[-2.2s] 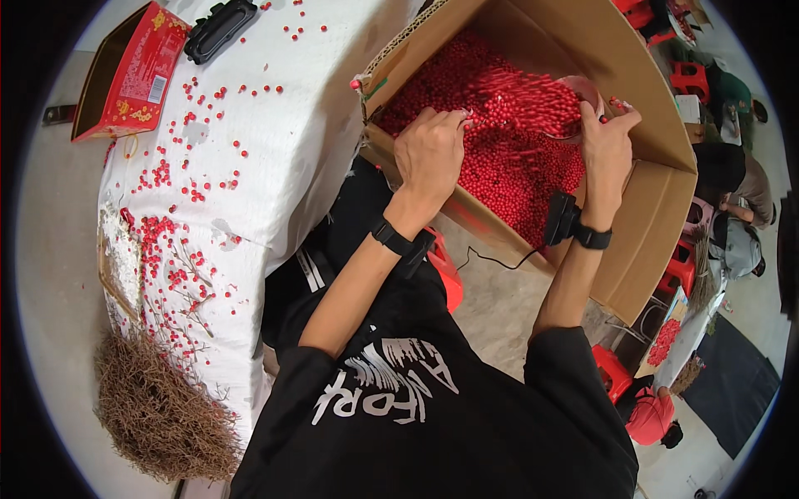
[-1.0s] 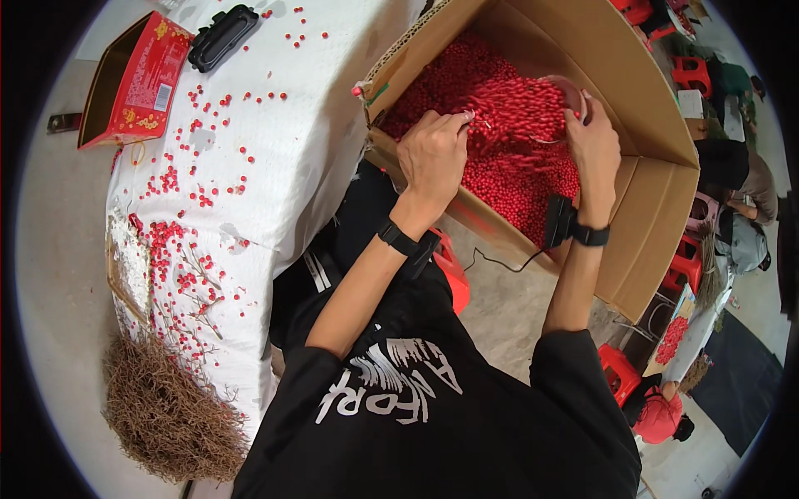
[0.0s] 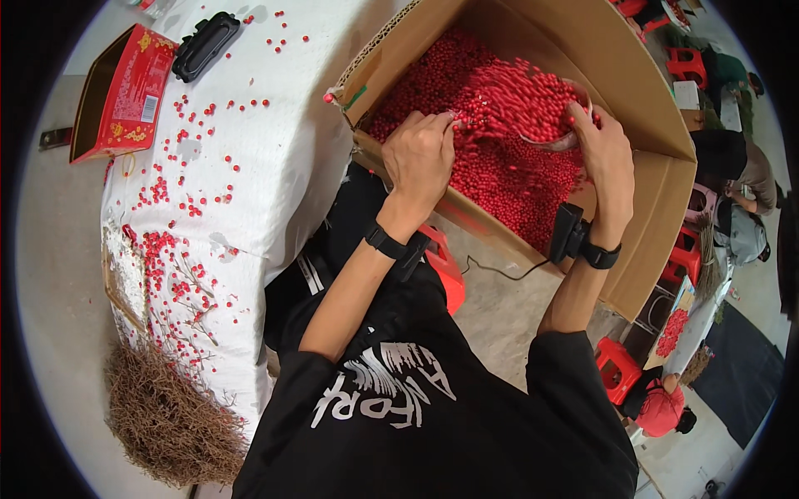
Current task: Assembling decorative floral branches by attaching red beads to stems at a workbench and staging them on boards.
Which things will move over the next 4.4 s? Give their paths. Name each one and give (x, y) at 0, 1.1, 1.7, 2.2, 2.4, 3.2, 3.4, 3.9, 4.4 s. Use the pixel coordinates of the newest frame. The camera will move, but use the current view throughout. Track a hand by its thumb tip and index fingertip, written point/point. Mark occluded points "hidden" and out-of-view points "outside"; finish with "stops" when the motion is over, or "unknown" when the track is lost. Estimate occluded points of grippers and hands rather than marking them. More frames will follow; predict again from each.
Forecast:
small round plastic scoop cup: (561, 117) (568, 132) (562, 140) (557, 146) (572, 114) (552, 150) (547, 158) (535, 118) hidden
branch covered in red beads: (484, 116) (490, 119) (510, 115) (494, 112) (494, 117) (491, 136) (487, 130) (494, 138) (484, 133)
right hand: (570, 110)/(579, 117) (579, 128)/(603, 121) (504, 143)/(502, 128) (565, 143)/(564, 137) (585, 110)/(603, 108) (523, 164)/(515, 157) (551, 157)/(549, 152) (530, 118)/(544, 108) (526, 163)/(516, 155)

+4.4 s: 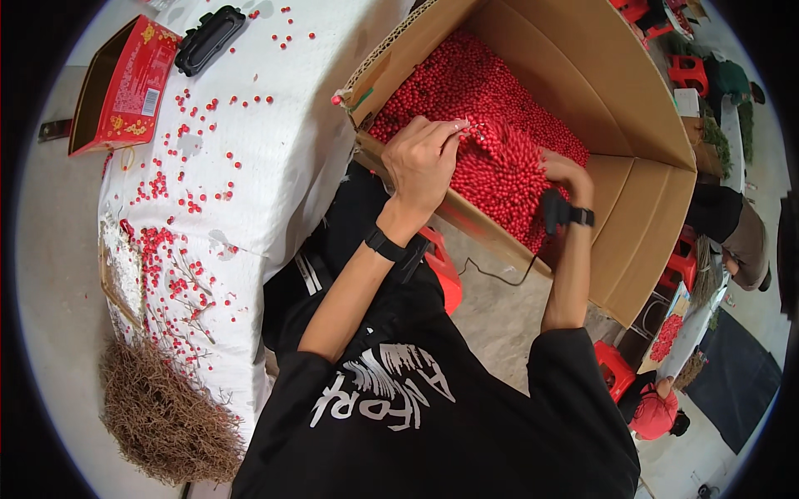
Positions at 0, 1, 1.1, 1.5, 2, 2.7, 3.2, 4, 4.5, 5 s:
small round plastic scoop cup: hidden hidden hidden (568, 151) (531, 127) (551, 137) hidden hidden hidden hidden
branch covered in red beads: (492, 136) (507, 137) (495, 135) (502, 124) (507, 126) (495, 131) (519, 136) (521, 140) (509, 115) (514, 115)
left hand: (461, 130)/(467, 123) (467, 130)/(471, 123) (456, 129)/(460, 122) (463, 129)/(464, 123) (467, 129)/(467, 125) (457, 130)/(467, 121) (468, 123)/(467, 121) (469, 140)/(467, 139) (483, 169)/(491, 164) (493, 171)/(500, 170)
right hand: (531, 168)/(521, 158) (513, 154)/(511, 141) (513, 160)/(509, 151) (584, 138)/(585, 146) (523, 131)/(529, 120) (553, 135)/(563, 122) (521, 151)/(524, 140) (546, 178)/(544, 177) (542, 162)/(542, 150) (527, 167)/(516, 158)

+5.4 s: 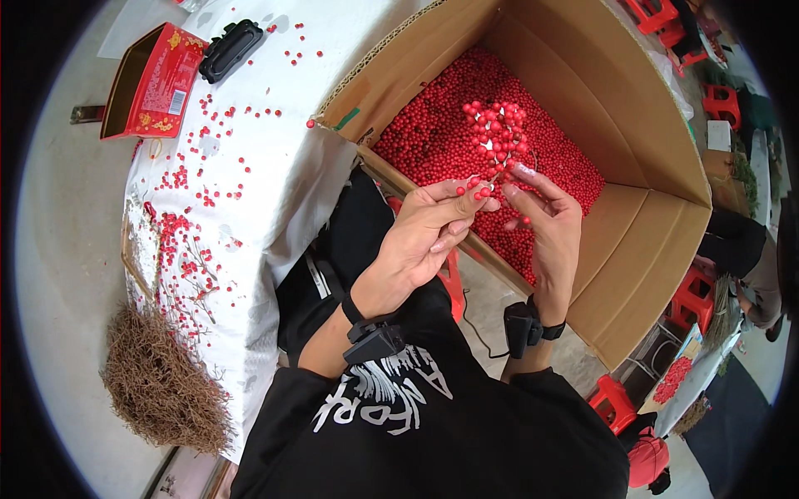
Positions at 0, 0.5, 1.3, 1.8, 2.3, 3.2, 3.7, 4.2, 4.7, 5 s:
branch covered in red beads: (498, 135) (511, 138) (502, 129) (443, 144) (239, 318) (318, 470) (352, 419) (350, 414) stops
left hand: (472, 189)/(482, 192) (476, 190)/(490, 193) (470, 184)/(483, 186) (417, 210)/(438, 218) (274, 321)/(302, 328) (340, 459)/(338, 459) (359, 410)/(365, 406) (358, 404)/(361, 402) stops
right hand: (514, 183)/(511, 168) (512, 185)/(495, 176) (513, 175)/(505, 172) (530, 191)/(540, 196) (470, 166)/(479, 158) (208, 357)/(208, 345) (233, 378)/(232, 364) (236, 376)/(236, 364) (240, 374)/(239, 361) (242, 372)/(240, 360)

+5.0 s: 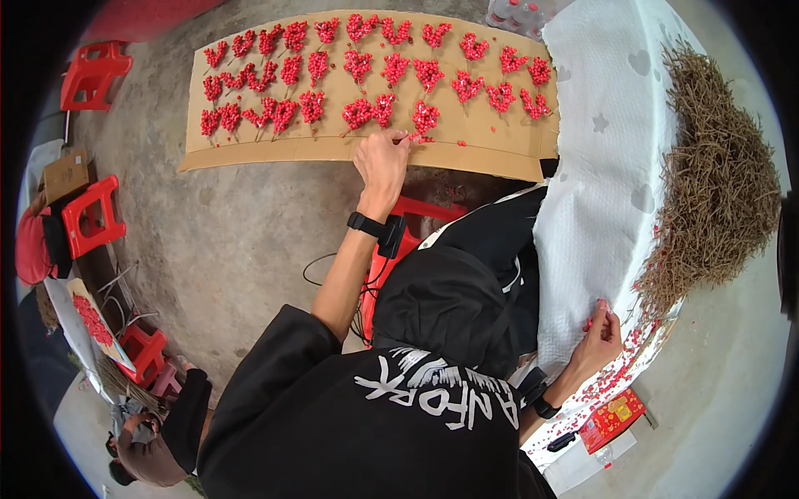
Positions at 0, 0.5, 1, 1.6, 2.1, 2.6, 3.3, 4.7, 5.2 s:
left hand: (407, 139)/(401, 132) (411, 140)/(402, 135) (411, 136)/(401, 131) (406, 140)/(397, 136) (400, 141)/(398, 133) (504, 181)/(490, 177) (660, 278)/(664, 276) (660, 278)/(667, 287) (651, 284)/(660, 284)
right hand: (604, 302)/(601, 304) (598, 301)/(594, 304) (591, 300)/(589, 301) (587, 300)/(583, 301) (586, 310)/(582, 308) (624, 375)/(617, 363) (583, 408)/(589, 406) (649, 352)/(651, 344) (621, 342)/(629, 337)

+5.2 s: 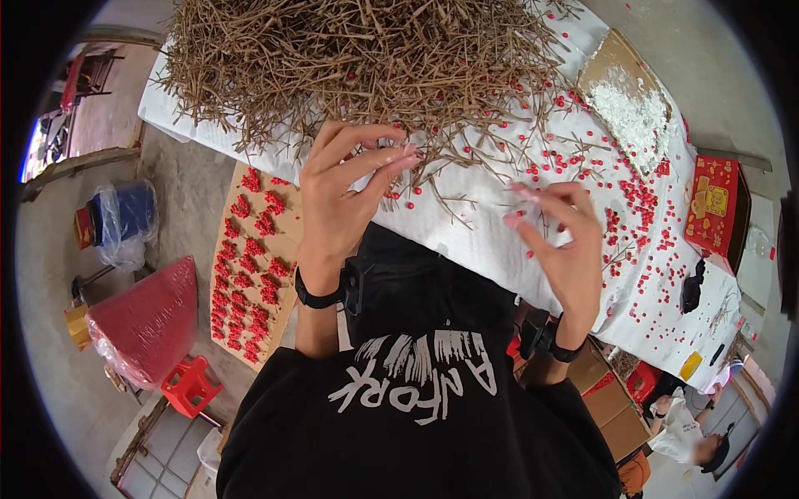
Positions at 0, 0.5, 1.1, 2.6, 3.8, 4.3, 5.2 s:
thin bare forked twig: (452, 205) (442, 207) (447, 205) (632, 129) (635, 144) (636, 145) (637, 138)
left hand: (410, 163)/(410, 146) (418, 203)/(432, 189) (426, 200)/(435, 191) (530, 177)/(528, 171) (531, 188)/(527, 177) stops
right hand: (524, 214)/(530, 192) (513, 181)/(514, 163) (524, 221)/(528, 207) (658, 158)/(662, 149) (664, 166)/(659, 156) (665, 163)/(660, 152) (659, 139)/(659, 138)

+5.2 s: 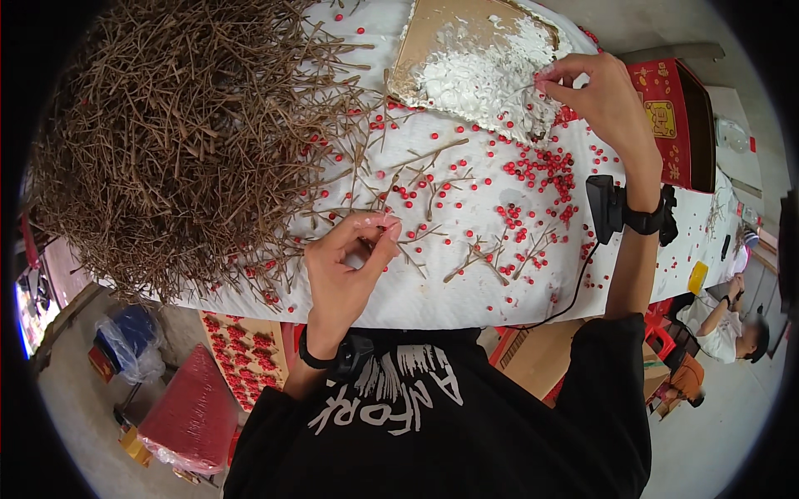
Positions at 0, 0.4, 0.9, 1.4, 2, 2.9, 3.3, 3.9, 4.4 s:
thin bare forked twig: (521, 91) (520, 93) (516, 87) (547, 89) (554, 144) (529, 120) (528, 136) (551, 105) (565, 92)
right hand: (547, 81)/(550, 77) (547, 86)/(553, 79) (542, 83)/(547, 75) (581, 122)/(583, 110) (584, 182)/(598, 175) (568, 138)/(569, 121) (561, 150)/(566, 138) (592, 132)/(592, 112) (610, 108)/(605, 93)

